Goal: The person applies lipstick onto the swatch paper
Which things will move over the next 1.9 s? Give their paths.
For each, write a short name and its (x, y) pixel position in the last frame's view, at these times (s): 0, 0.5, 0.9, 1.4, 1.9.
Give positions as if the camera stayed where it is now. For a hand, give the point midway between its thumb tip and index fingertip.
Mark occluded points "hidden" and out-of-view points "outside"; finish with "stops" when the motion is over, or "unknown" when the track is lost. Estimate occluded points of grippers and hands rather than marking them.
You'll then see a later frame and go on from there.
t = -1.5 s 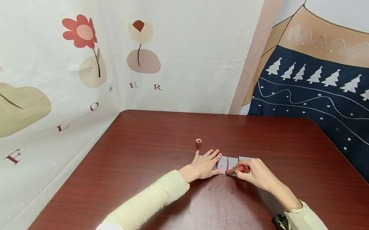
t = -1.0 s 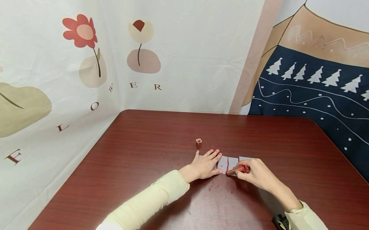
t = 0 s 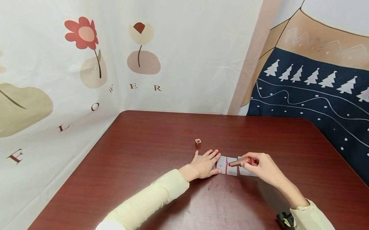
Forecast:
red lipstick tube: (242, 162) (254, 154) (259, 152) (269, 156) hidden
left hand: (216, 162) (217, 160) (227, 158) (243, 165) unknown
right hand: (236, 163) (251, 153) (257, 152) (265, 154) unknown

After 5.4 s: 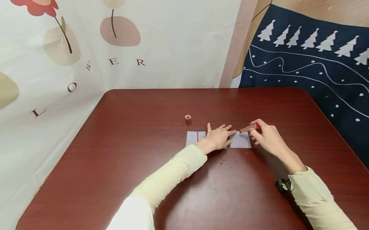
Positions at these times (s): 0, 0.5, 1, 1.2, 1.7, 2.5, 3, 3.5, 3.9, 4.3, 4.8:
red lipstick tube: (249, 128) (248, 127) (247, 129) (247, 129) (246, 130) (246, 132) (245, 133) (245, 133) (246, 135) stops
right hand: (246, 127) (243, 126) (243, 129) (242, 129) (242, 130) (241, 132) (241, 133) (241, 134) stops

